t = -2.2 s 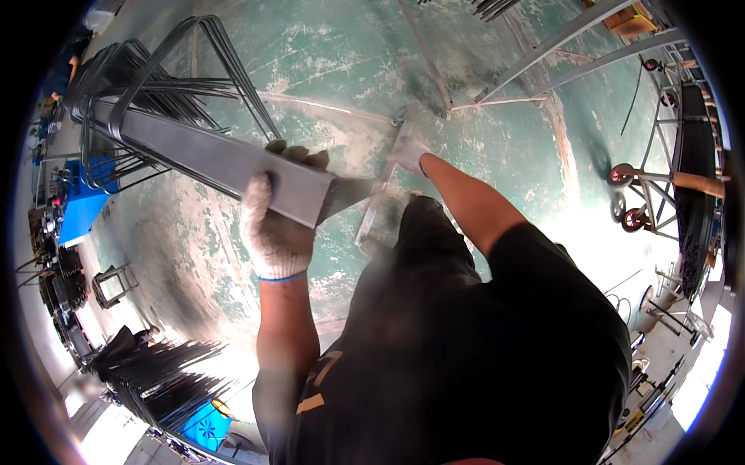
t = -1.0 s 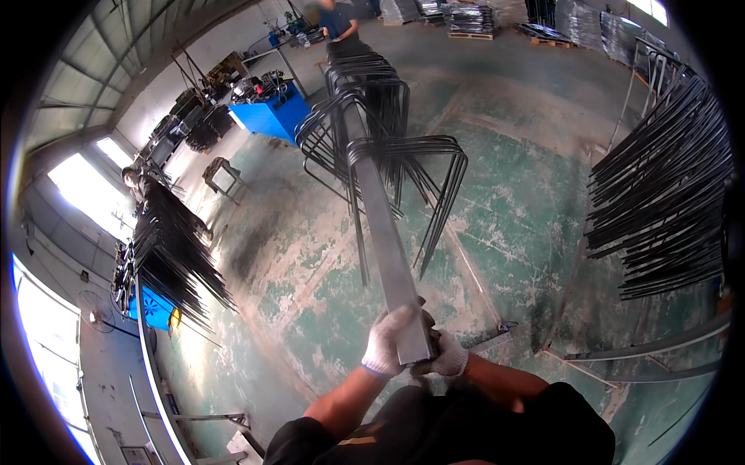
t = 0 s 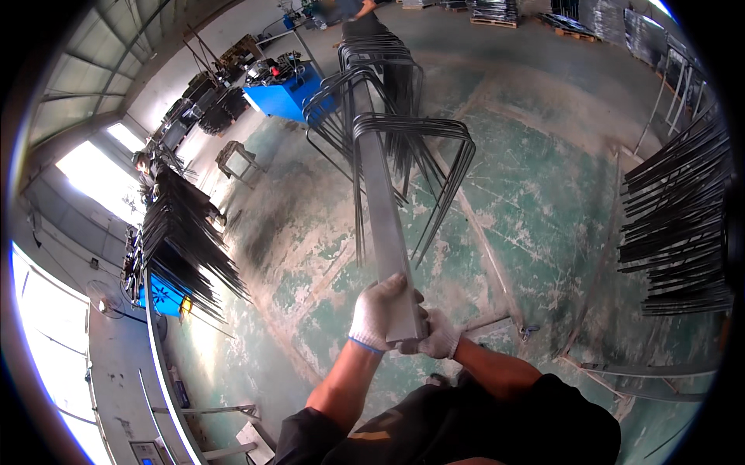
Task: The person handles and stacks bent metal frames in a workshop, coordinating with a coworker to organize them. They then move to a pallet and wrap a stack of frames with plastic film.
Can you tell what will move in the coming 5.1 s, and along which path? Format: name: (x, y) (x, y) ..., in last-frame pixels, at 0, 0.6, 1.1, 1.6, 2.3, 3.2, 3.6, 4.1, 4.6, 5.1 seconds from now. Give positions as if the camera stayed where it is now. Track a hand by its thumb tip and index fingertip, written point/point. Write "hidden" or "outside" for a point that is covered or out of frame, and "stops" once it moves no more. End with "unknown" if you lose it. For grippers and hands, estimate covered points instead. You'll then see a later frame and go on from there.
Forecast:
grey steel rack: (370, 151) (374, 96) (371, 81) (370, 84) (376, 94) (424, 63) (472, 50) (490, 44) (416, 28) (416, 28)
small bunch of bent black metal frames: (419, 137) (410, 84) (397, 61) (377, 69) (390, 73) (455, 63) (489, 54) (500, 48) (471, 59) (474, 89)
tangled bunch of bent black metal frames: (338, 110) (344, 86) (342, 72) (338, 84) (349, 86) (371, 71) (404, 63) (426, 51) (410, 54) (410, 54)
left hand: (396, 276)/(408, 284) (403, 180)/(414, 190) (398, 151)/(404, 159) (409, 143)/(414, 148) (411, 150)/(417, 155) (467, 133)/(476, 138) (542, 109)/(544, 111) (580, 92)/(572, 98) (431, 91)/(428, 92) (379, 130)/(382, 133)
right hand: (402, 348)/(398, 326) (409, 253)/(406, 238) (408, 228)/(403, 217) (419, 216)/(411, 206) (423, 222)/(423, 200) (479, 187)/(480, 186) (549, 147)/(542, 142) (568, 137)/(573, 130) (573, 153)/(588, 146) (470, 55)/(482, 37)

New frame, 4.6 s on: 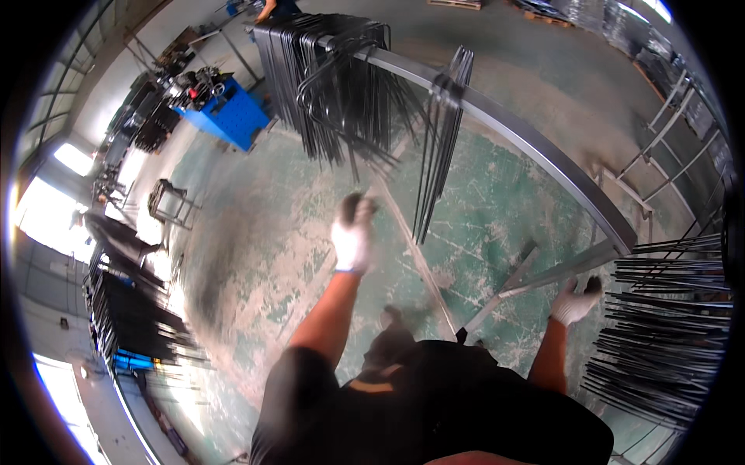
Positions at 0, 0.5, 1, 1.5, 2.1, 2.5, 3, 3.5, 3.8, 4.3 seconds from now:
small bunch of bent black metal frames: (442, 128) (441, 158) (480, 143) stops
tangled bunch of bent black metal frames: (343, 99) (343, 99) (343, 99) (343, 99) (372, 99) (403, 98) (399, 101) (384, 90) (384, 79) (406, 45)
left hand: (368, 202)/(365, 195) (301, 235)/(305, 234) (273, 212)/(275, 213) (276, 182)/(279, 183) (225, 111)/(220, 110) (224, 118)/(221, 116) (236, 149)/(236, 152) (245, 159)/(249, 161) (251, 154)/(253, 152) (278, 124)/(280, 124)
right hand: (567, 276)/(589, 269) (439, 105)/(466, 76) (331, 121)/(345, 94) (314, 122)/(340, 96) (356, 128)/(373, 110) (385, 120)/(407, 123) (386, 112)/(404, 120) (361, 104)/(378, 116) (357, 97)/(356, 116) (393, 37)/(407, 57)

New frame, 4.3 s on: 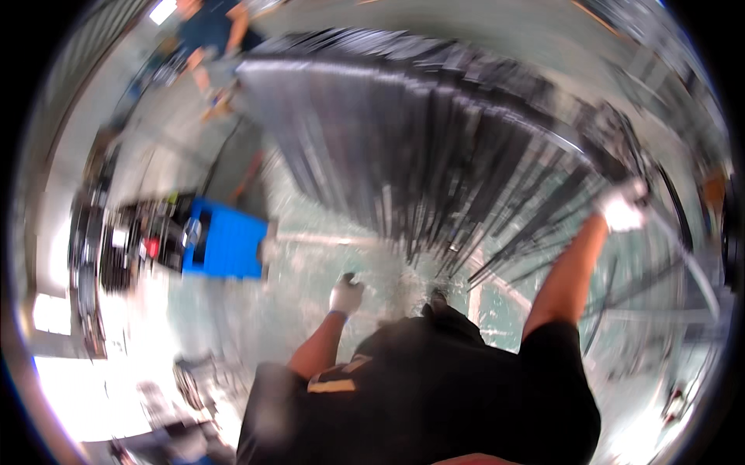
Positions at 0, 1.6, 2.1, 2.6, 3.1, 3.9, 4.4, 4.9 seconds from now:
left hand: (360, 283)/(352, 275) (253, 288)/(255, 289) (250, 253)/(253, 256) (224, 258)/(226, 261) (271, 270)/(272, 275) (276, 373)/(280, 374) (218, 368)/(222, 370) (198, 376)/(201, 377)
right hand: (635, 178)/(641, 207) (239, 141)/(241, 137) (153, 99)/(151, 99) (162, 97)/(160, 99) (138, 108)/(138, 113) (118, 268)/(113, 267) (109, 307)/(106, 306) (111, 328)/(109, 327)

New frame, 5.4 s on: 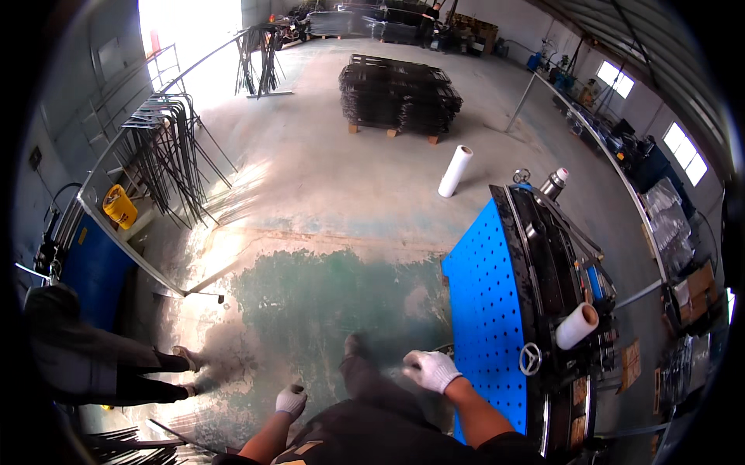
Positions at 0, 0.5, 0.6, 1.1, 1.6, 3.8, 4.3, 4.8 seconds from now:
left hand: (303, 396)/(302, 392) (290, 298)/(287, 302) (289, 270)/(286, 275) (277, 206)/(273, 211) (279, 150)/(277, 154) (279, 113)/(279, 114) (289, 109)/(289, 110) (287, 110)/(287, 113)
right hand: (405, 373)/(409, 364) (362, 299)/(366, 300) (361, 282)/(364, 284) (333, 179)/(337, 183) (325, 132)/(331, 137) (349, 127)/(355, 118) (350, 130)/(357, 121) (347, 121)/(352, 110)

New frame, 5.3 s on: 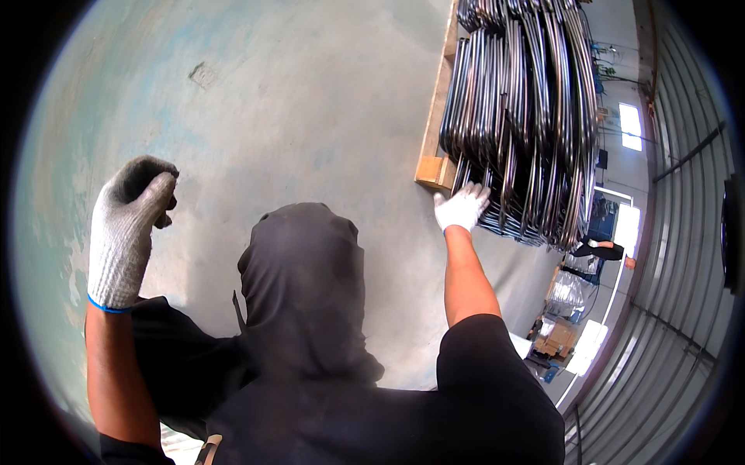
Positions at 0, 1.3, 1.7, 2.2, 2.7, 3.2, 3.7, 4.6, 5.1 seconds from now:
right hand: (441, 194)/(475, 179) (471, 124)/(514, 112) (482, 165)/(528, 165) (491, 124)/(541, 121) (503, 168)/(554, 168) (526, 160)/(576, 170) (571, 117)/(616, 135) (555, 106)/(577, 111) (466, 252)/(485, 212)

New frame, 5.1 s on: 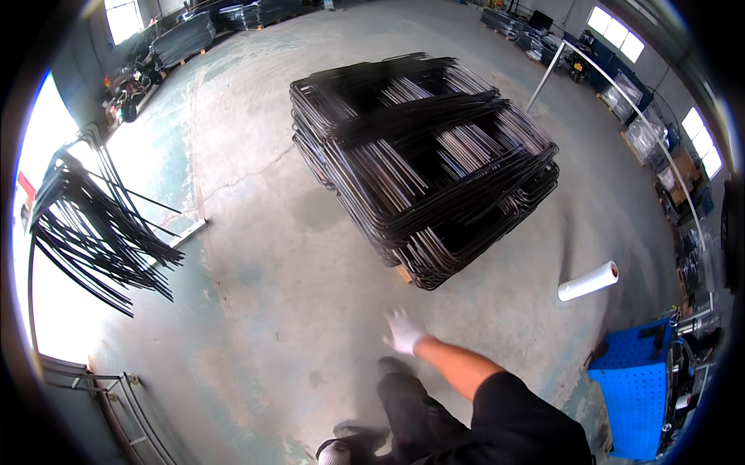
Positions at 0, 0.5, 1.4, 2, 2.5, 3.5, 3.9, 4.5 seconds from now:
left hand: (350, 448)/(343, 443) (344, 431)/(339, 430) (305, 397)/(304, 395) (372, 408)/(369, 403) (350, 399)/(346, 394) (349, 403)/(345, 399) (348, 404)/(345, 400) (331, 382)/(328, 383)
right hand: (387, 336)/(389, 311) (500, 395)/(508, 397) outside (513, 417)/(511, 416) (471, 441)/(470, 440) (468, 433)/(468, 431) (471, 430)/(470, 430) (464, 455)/(464, 454)

